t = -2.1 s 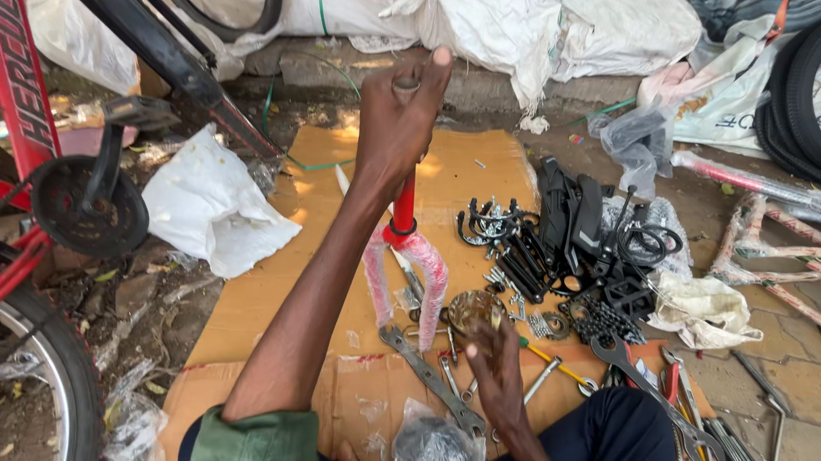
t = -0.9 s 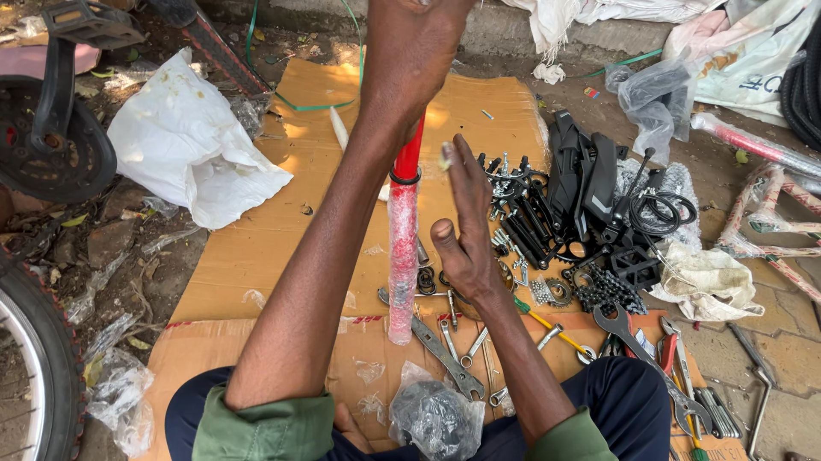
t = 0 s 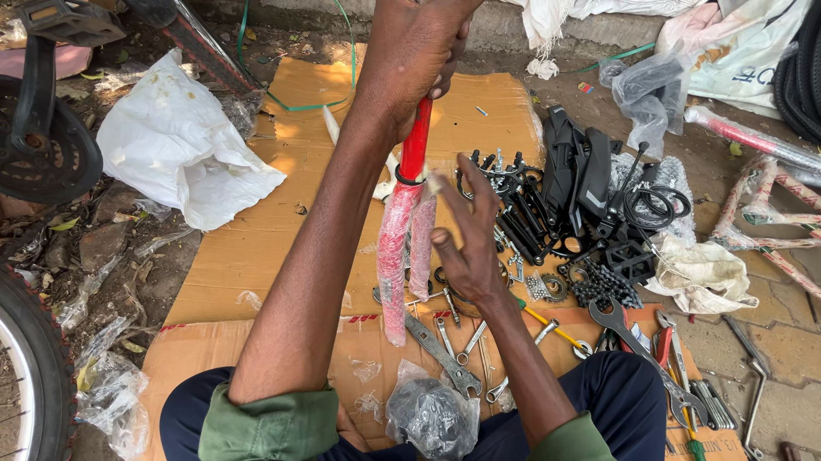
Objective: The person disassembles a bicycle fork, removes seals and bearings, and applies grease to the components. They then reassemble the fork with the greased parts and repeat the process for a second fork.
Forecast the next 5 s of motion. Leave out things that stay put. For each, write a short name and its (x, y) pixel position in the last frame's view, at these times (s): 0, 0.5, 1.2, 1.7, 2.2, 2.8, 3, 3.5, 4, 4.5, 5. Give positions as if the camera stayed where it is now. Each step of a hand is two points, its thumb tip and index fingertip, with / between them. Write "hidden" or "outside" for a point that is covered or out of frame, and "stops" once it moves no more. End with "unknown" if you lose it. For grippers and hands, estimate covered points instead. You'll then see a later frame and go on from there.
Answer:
red bicycle fork in plastic wrap: (408, 191) (398, 190) (417, 220) (412, 218) (394, 218) (391, 221) (397, 219) (407, 220) (407, 223) (405, 211) (399, 215)
left hand: outside/(456, 46) outside/(444, 36) (461, 21)/(431, 75) (457, 20)/(427, 74) outside/(417, 31) outside/(433, 24) outside/(438, 29) outside/(444, 28) outside/(453, 47) outside/(436, 27) outside/(479, 64)
right hand: (438, 228)/(445, 167) (441, 265)/(456, 186) (504, 212)/(502, 141) (476, 240)/(517, 172) (476, 256)/(496, 175) (405, 271)/(446, 181) (423, 272)/(461, 191) (445, 263)/(437, 197) (440, 243)/(442, 188) (437, 303)/(449, 202) (497, 246)/(497, 170)

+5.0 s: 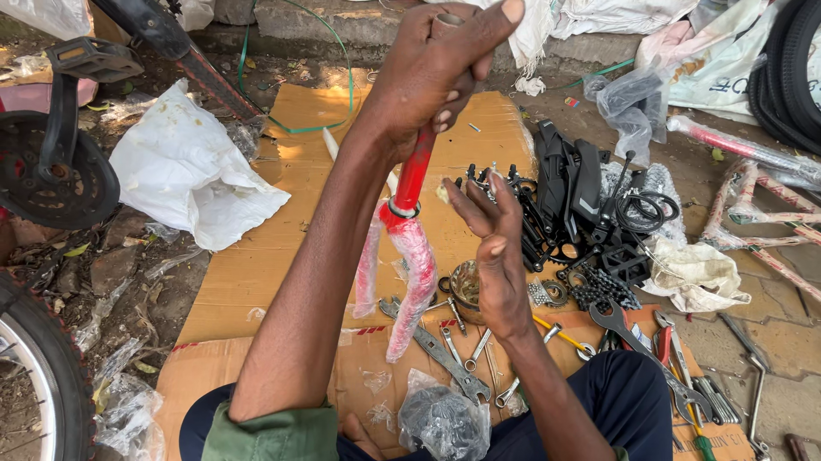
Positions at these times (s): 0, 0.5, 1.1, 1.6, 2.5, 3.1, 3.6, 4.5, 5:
red bicycle fork in plastic wrap: (400, 219) (405, 222) (358, 219) (360, 208) (365, 187) stops
dark metal bearing ring: hidden hidden hidden hidden hidden (462, 219) (491, 234) (485, 240) (486, 240)
left hand: (512, 12)/(468, 78) (519, 31)/(482, 83) (385, 94)/(382, 104) (378, 174)/(376, 162) (424, 281)/(433, 273) (448, 218)/(460, 225) (468, 222)/(485, 235) (465, 227)/(480, 238) (464, 227)/(477, 237)
right hand: (492, 245)/(488, 175) (503, 192)/(455, 161) (466, 341)/(506, 290) (473, 381)/(493, 338) (468, 369)/(486, 326) (525, 297)/(556, 241) (476, 326)/(547, 245) (471, 297)/(530, 218) (472, 298)/(528, 214)

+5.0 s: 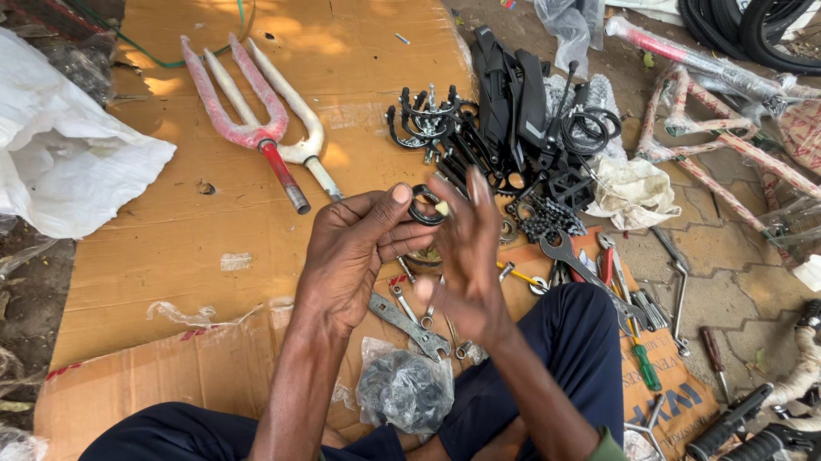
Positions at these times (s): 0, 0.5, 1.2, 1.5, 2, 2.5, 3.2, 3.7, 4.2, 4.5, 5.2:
dark metal bearing ring: (428, 205) (428, 212) (429, 188) (425, 200) (418, 204) (415, 200) (414, 209) (411, 229) (395, 178) stops
left hand: (400, 191)/(417, 201) (405, 199)/(420, 212) (392, 186)/(410, 191) (406, 202)/(421, 208) (395, 194)/(409, 206) (400, 201)/(412, 202) (393, 196)/(406, 210) (412, 218)/(413, 230) (338, 242)/(343, 236) (367, 255)/(372, 244) (323, 232)/(319, 228)
right hand: (416, 286)/(479, 169) (420, 254)/(492, 165) (398, 304)/(467, 208) (426, 226)/(502, 140) (415, 274)/(495, 185) (409, 261)/(484, 183) (410, 264)/(481, 179) (408, 252)/(445, 177) (402, 192)/(382, 137) (399, 173)/(393, 125) (442, 263)/(449, 212)

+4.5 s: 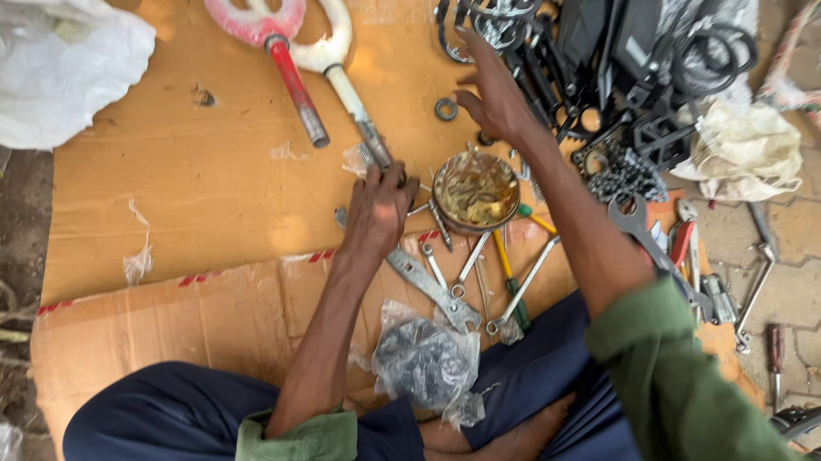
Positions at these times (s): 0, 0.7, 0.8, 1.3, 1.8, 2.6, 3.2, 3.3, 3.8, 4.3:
dark metal bearing ring: hidden (361, 157) (362, 160) (471, 145) (471, 178) (471, 171) (465, 166) (476, 166) (493, 179) (496, 176)
left hand: (405, 196)/(413, 183) (358, 163)/(355, 158) (368, 161)/(355, 164) (441, 144)/(462, 149) (436, 151)/(453, 169) (427, 149)/(445, 173) (425, 146)/(446, 165) (438, 153)/(461, 160) (459, 163)/(479, 177) (464, 168)/(477, 178)
right hand: (456, 100)/(460, 33) (498, 228)/(520, 167) (485, 231)/(510, 163) (560, 250)/(627, 103) (449, 286)/(578, 180) (500, 173)/(506, 123) (649, 241)/(570, 159) (650, 192)/(554, 168) (649, 219)/(573, 107) (489, 213)/(602, 81)

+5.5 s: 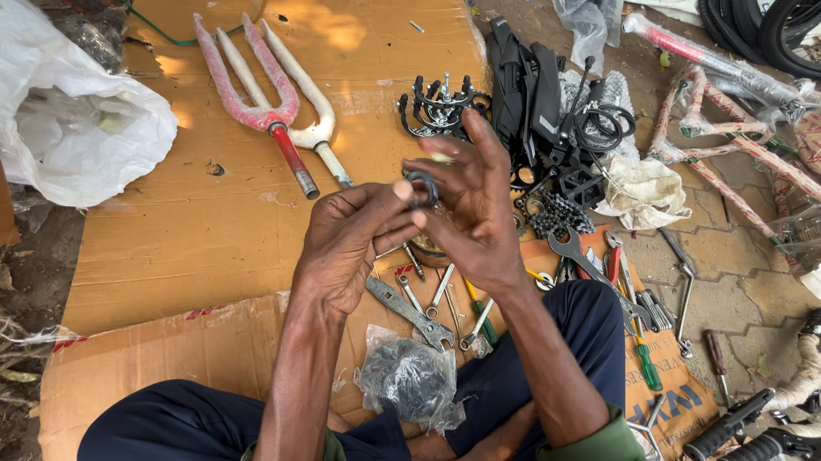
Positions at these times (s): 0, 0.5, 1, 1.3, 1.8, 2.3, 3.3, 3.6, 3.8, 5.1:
dark metal bearing ring: (419, 190) (417, 193) (421, 189) (416, 195) (409, 184) (412, 199) (392, 210) (392, 182) stops
left hand: (400, 189)/(413, 196) (389, 183)/(405, 194) (404, 193)/(412, 195) (391, 184)/(403, 193) (386, 182)/(400, 185) (386, 185)/(400, 192) (383, 200)/(382, 209) (344, 218)/(344, 219) (360, 233)/(360, 233) (355, 192)/(359, 199)
right hand: (420, 220)/(476, 122) (412, 254)/(480, 152) (419, 218)/(476, 126) (391, 287)/(462, 196) (387, 299)/(454, 192) (388, 278)/(459, 189) (394, 231)/(398, 150) (390, 191)/(371, 136) (385, 177)/(381, 123) (457, 235)/(459, 246)

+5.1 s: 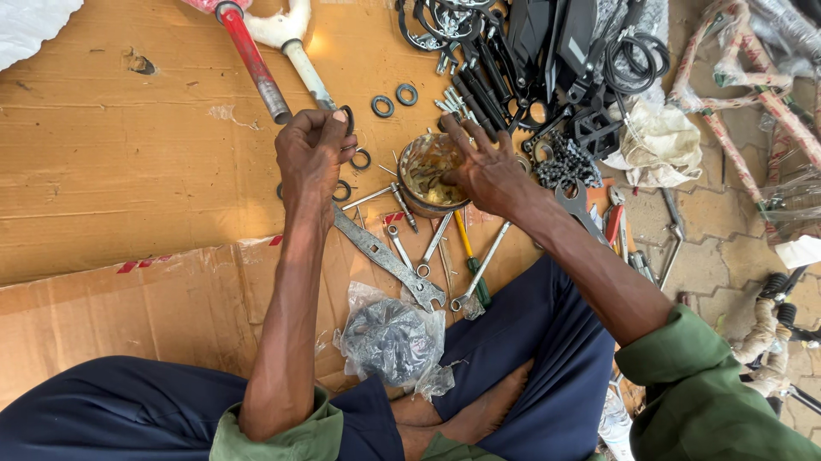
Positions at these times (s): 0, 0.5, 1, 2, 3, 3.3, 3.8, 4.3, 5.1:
dark metal bearing ring: (345, 120) (354, 116) (437, 140) (465, 146) (457, 137) (465, 178) (462, 181) (466, 171) (452, 139)
left hand: (341, 113)/(345, 122) (347, 108)/(354, 114) (418, 123)/(427, 134) (438, 136)/(452, 145) (429, 123)/(438, 138) (446, 148)/(449, 171) (446, 154)/(445, 178) (439, 151)/(446, 167) (420, 124)/(433, 137)
right hand: (458, 179)/(458, 191) (459, 188)/(436, 180) (566, 201)/(497, 130) (491, 248)/(579, 151) (447, 306)/(547, 166) (464, 221)/(576, 99) (444, 245)/(482, 126) (463, 202)/(587, 93) (438, 276)/(554, 157)

